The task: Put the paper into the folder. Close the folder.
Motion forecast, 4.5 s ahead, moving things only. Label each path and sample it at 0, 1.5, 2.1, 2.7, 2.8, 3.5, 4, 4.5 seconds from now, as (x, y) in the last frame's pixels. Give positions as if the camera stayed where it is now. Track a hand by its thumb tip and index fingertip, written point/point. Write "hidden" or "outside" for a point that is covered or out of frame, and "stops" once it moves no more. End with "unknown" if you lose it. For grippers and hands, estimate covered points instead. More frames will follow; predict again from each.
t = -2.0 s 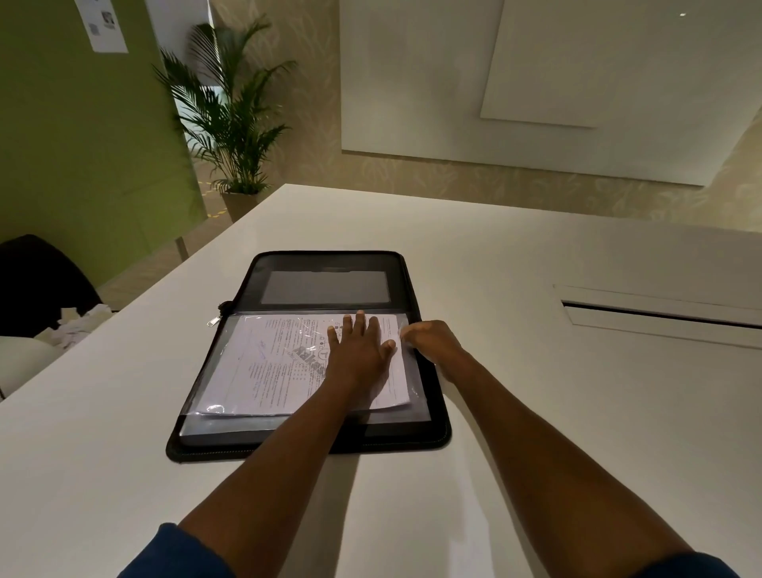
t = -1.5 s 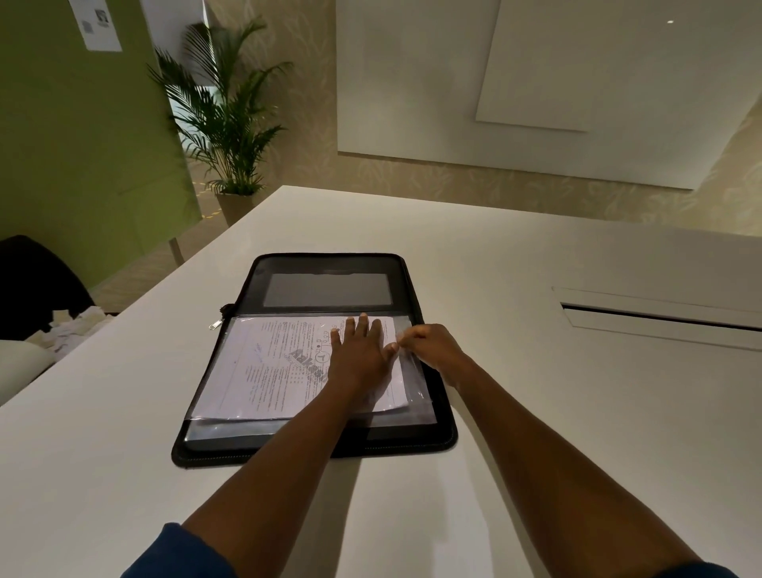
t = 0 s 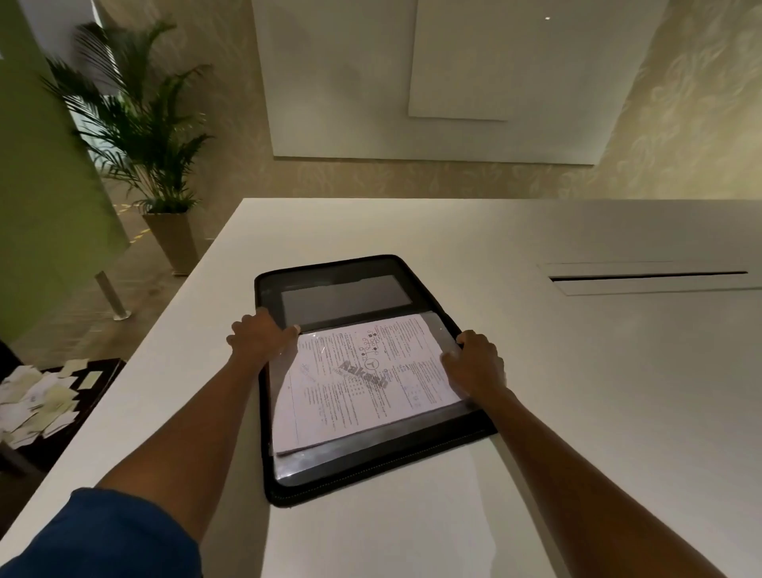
maroon and black zip folder: (361, 361) (358, 328) (403, 332) (464, 331) (465, 327) (462, 328) stops
printed white paper: (363, 377) (383, 359) (420, 353) (476, 374) (481, 381) hidden hidden hidden
left hand: (297, 328)/(263, 319) (273, 345)/(251, 344) (330, 368)/(313, 346) (396, 384)/(401, 334) (402, 385)/(405, 338) (430, 374)/(427, 360) (418, 417)/(411, 385) (379, 435)/(382, 403)
right hand: (446, 353)/(458, 341) (457, 344)/(470, 328) (463, 338)/(470, 322) (517, 307)/(487, 321) (524, 304)/(488, 321) (512, 339)/(510, 332) (507, 357)/(508, 341) (438, 422)/(435, 381)

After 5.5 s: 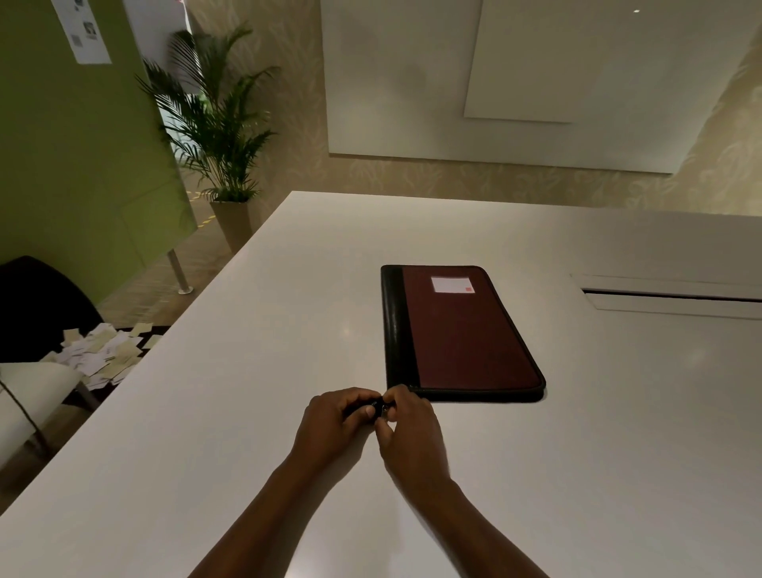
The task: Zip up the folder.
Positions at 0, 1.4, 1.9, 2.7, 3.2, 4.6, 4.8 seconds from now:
maroon and black zip folder: (454, 328) (457, 325) (469, 329) (463, 327) (461, 327) (448, 333) (449, 334)
left hand: (374, 408)/(388, 403) (365, 398)/(373, 395) (366, 396)/(376, 397) (523, 388)/(519, 359) (524, 386)/(522, 357) (473, 309)/(463, 292) (460, 293)/(442, 276)
right hand: (380, 415)/(382, 409) (500, 402)/(498, 402) (565, 397)/(561, 394) (555, 382)/(558, 391) (543, 352)/(547, 360) (510, 306)/(510, 311) (513, 305)/(510, 311)

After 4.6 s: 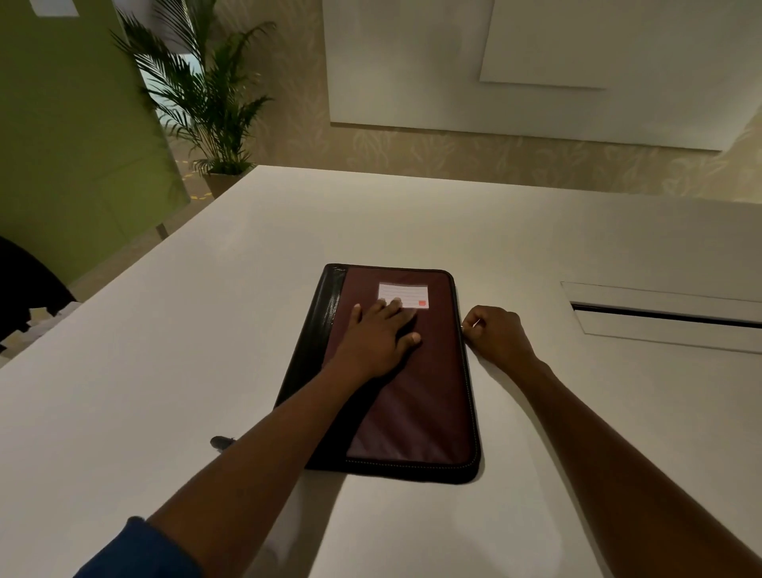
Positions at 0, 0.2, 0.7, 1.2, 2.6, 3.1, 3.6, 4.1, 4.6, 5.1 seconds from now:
maroon and black zip folder: (383, 358) (385, 358) (383, 359) (383, 360) (386, 367) (390, 362) (391, 360) (390, 359) (380, 352) (374, 344)
left hand: (414, 330)/(409, 305) (404, 307)/(389, 282) (390, 291)/(358, 267) (388, 291)/(359, 266) (388, 294)/(365, 269) (387, 293)/(365, 268) (387, 292)/(363, 268) (389, 294)/(364, 268) (345, 291)/(316, 248) (344, 292)/(306, 244)
right hand: (467, 326)/(466, 334) (470, 327)/(465, 334) (471, 319)/(468, 326) (465, 311)/(467, 317) (465, 284)/(465, 289) (450, 271)/(445, 273) (437, 270)/(444, 275) (428, 263)/(427, 260) (393, 259)/(390, 256) (356, 260)/(355, 255)

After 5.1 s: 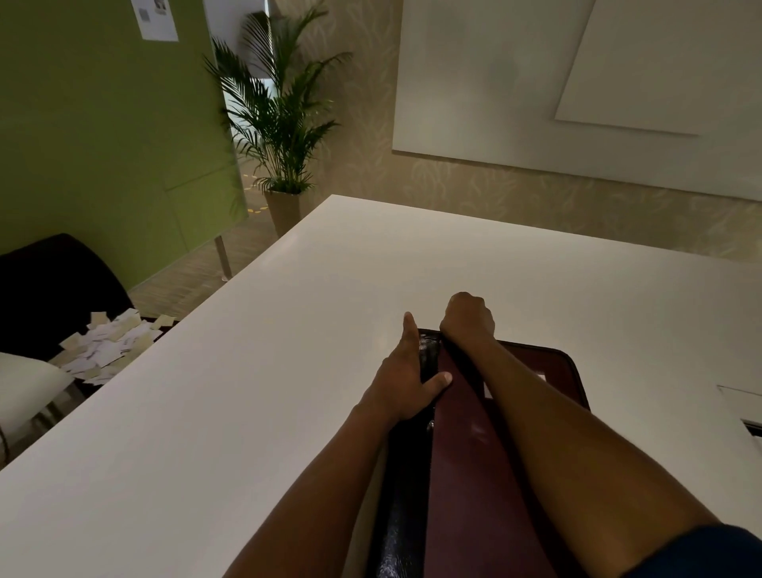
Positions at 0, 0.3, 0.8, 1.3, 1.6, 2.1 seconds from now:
maroon and black zip folder: (491, 453) (489, 450) (492, 466) (498, 477) stops
left hand: (453, 376)/(409, 309) (450, 375)/(404, 308) (449, 374)/(429, 331) (457, 410)/(436, 363) (466, 465)/(440, 407) (484, 529)/(459, 456)
right hand: (454, 326)/(453, 320) (431, 321)/(432, 319) (453, 341)/(452, 337) (503, 413)/(515, 380) (505, 464)/(519, 424) (510, 535)/(527, 478)

